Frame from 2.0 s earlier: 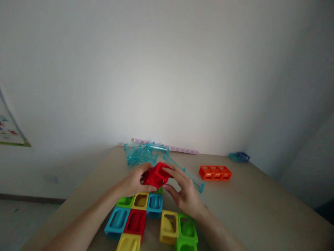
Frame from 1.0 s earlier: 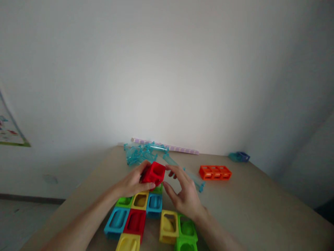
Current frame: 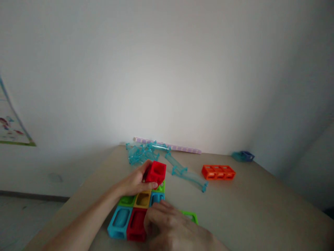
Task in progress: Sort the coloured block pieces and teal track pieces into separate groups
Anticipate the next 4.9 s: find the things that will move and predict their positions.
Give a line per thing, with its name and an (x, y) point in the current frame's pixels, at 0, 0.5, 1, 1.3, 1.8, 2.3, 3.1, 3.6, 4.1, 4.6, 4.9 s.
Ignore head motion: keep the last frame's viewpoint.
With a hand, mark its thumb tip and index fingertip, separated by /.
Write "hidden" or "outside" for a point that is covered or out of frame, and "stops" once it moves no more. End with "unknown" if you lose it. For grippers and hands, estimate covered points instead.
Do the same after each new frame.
red two-cube block: (156, 173) (156, 174) (156, 173) (155, 173) (155, 173) (156, 173) (121, 197) (126, 207) (125, 199) (153, 169) (154, 173)
red cube block: (136, 224) (136, 224) (136, 224) (135, 227) (136, 229) (135, 230) (138, 225) (137, 233) (157, 196) (180, 167) (175, 168)
yellow cube block: (145, 242) (156, 241) (153, 238) hidden hidden hidden hidden hidden (161, 225) stops
yellow cube block: (173, 222) (175, 215) (177, 206) (175, 210) stops
green cube block: (190, 217) (191, 219) (193, 222) (189, 227) stops
left hand: (157, 184)/(156, 172) (158, 184)/(157, 172) (157, 184)/(157, 170) (158, 183)/(157, 170) (157, 183)/(157, 170) (158, 183)/(157, 171) (123, 179)/(134, 192) (119, 199)/(136, 211) (119, 187)/(133, 196) (155, 176)/(157, 163) (156, 179)/(156, 167)
right hand: outside outside/(158, 236) (142, 249)/(141, 225) (142, 248)/(146, 233) (148, 238)/(147, 227) (149, 235)/(146, 227) (144, 242)/(145, 227) (148, 236)/(147, 231) (167, 191)/(165, 194) (189, 169)/(187, 171) (180, 171)/(182, 171)

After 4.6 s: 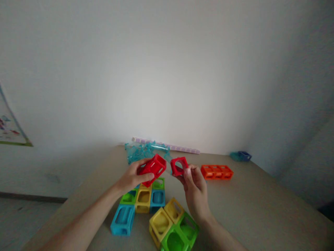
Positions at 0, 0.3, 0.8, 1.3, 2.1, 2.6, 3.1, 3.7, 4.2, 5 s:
red two-cube block: (152, 169) (153, 173) (153, 174) (153, 178) (153, 178) (152, 178) (152, 177) (152, 176) (151, 177) (242, 212)
red cube block: (179, 167) (174, 168) (175, 171) (173, 170) (173, 174) (172, 172) (173, 173) (173, 177) (172, 179) (271, 218)
left hand: (154, 176)/(156, 163) (155, 179)/(155, 167) (155, 178)/(156, 167) (154, 180)/(159, 173) (154, 182)/(157, 171) (154, 181)/(157, 171) (155, 179)/(157, 171) (153, 174)/(157, 165) (153, 173)/(157, 168) (131, 157)/(136, 158)
right hand: (188, 169)/(186, 171) (179, 171)/(180, 170) (175, 172)/(182, 173) (177, 175)/(180, 171) (175, 182)/(174, 163) (175, 178)/(174, 163) (177, 188)/(177, 163) (168, 183)/(172, 170) (168, 188)/(172, 172) (263, 220)/(252, 202)

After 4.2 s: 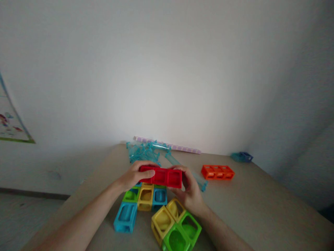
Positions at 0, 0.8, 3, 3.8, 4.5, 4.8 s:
red two-cube block: (154, 176) (243, 211) (246, 210) stops
red cube block: (175, 178) (272, 218) (269, 213) stops
blue cube block: hidden (136, 181) (136, 181) (139, 180) (138, 178) (133, 164)
left hand: (156, 172)/(159, 167) (134, 155)/(139, 157) (137, 158)/(137, 167) (145, 166)/(141, 176) (143, 164)/(136, 174) (128, 149)/(137, 157)
right hand: (170, 186)/(174, 171) (265, 220)/(253, 202) (149, 185)/(152, 178) (145, 190)/(148, 179) (133, 209)/(143, 174) (132, 205)/(143, 181)

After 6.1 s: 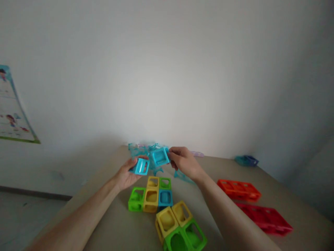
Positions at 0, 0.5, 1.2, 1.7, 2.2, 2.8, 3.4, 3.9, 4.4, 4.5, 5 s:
blue cube block: (141, 167) (149, 170) (150, 183) (151, 188) (151, 188) (151, 188) (151, 184) (148, 176) (142, 169) (141, 169) (142, 165)
blue cube block: (160, 158) (157, 164) (155, 168) (158, 172) (158, 172) (158, 172) (158, 169) (155, 165) (154, 164) (155, 164) (154, 161)
blue cube block: (165, 199) (165, 199) (165, 199) (165, 199) (167, 199) (173, 201) (168, 155) (164, 153) (168, 158) stops
yellow cube block: (167, 222) (167, 222) (167, 222) (151, 215) (138, 216) stops
yellow cube block: (182, 213) (182, 213) (182, 214) (169, 228) (156, 218) stops
green cube block: (195, 234) (195, 234) (195, 234) (168, 244) (155, 245) stops
green cube block: (178, 241) (178, 241) (178, 241) (148, 242) (135, 242) stops
left hand: (137, 159)/(145, 158) (154, 179)/(154, 160) (151, 174)/(154, 173) (155, 178)/(159, 176) (155, 177)/(158, 177) (156, 177)/(158, 177) (154, 175)/(157, 172) (151, 169)/(154, 160) (149, 165)/(148, 160) (149, 164)/(149, 160) (152, 171)/(147, 158)
right hand: (168, 155)/(169, 162) (162, 158)/(163, 165) (176, 204)/(187, 195) (157, 229)/(164, 211) (171, 198)/(179, 201) (181, 199)/(178, 202) (173, 155)/(172, 160) (163, 156)/(164, 147) (160, 165)/(162, 150) (160, 164)/(163, 151) (160, 158)/(163, 156)

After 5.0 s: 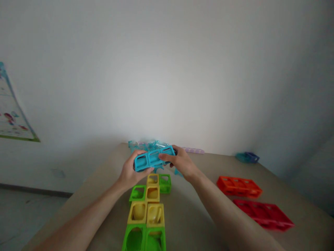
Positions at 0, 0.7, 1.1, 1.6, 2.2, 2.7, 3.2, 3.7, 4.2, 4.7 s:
orange three-cube block: (239, 187) (239, 187) (239, 187) (239, 187) (241, 195) (242, 202) (236, 199) (249, 201) stops
blue cube block: (141, 162) (151, 162) (222, 169) (220, 172) (222, 176) (223, 180) stops
blue cube block: (154, 158) (161, 160) (230, 170) (229, 172) (232, 177) (236, 181) stops
blue cube block: (168, 154) (213, 164) (238, 170) hidden hidden (249, 183) stops
left hand: (152, 168)/(146, 155) (153, 171)/(148, 151) (148, 165)/(146, 150) (149, 165)/(147, 151) (148, 165)/(146, 151) (148, 165)/(146, 151) (147, 164)/(145, 151) (151, 172)/(154, 172) (153, 194)/(159, 187) (152, 194)/(160, 180)
right hand: (159, 155)/(162, 153) (165, 166)/(155, 152) (235, 172)/(224, 162) (231, 173)/(221, 165) unknown

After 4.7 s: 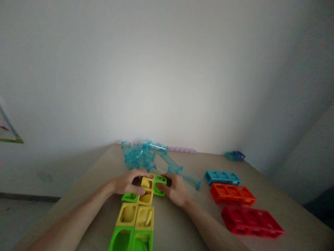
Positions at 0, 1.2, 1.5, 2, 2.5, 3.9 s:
yellow cube block: (127, 215) (128, 213) (132, 218) (138, 212) (131, 208) (131, 206)
yellow cube block: (145, 218) (145, 214) (149, 209) (149, 193) (143, 191) (138, 182)
yellow cube block: (146, 197) (144, 194) (140, 193) (137, 190) hidden hidden
yellow cube block: (148, 182) (144, 182) (137, 181) (122, 189) (105, 198) hidden
green cube block: (160, 185) (167, 177) (169, 174) (172, 172) (174, 173) (162, 188)
green cube block: (130, 198) (128, 198) (125, 203) (124, 206) (113, 205) (113, 208)
green cube block: (143, 241) (144, 238) (157, 231) (162, 203) (155, 200) (150, 186)
green cube block: (122, 239) (124, 238) (137, 239) (153, 221) (145, 218) (147, 206)
left hand: (144, 193)/(152, 179) (145, 190)/(155, 182) (143, 185)/(150, 181) (141, 183)/(149, 178) (134, 179)/(147, 175) (145, 188)/(150, 184)
right hand: (159, 185)/(159, 184) (170, 170)/(168, 177) (171, 167)/(170, 177) (173, 166)/(171, 175) (173, 167)/(172, 173) (161, 197)/(150, 178)

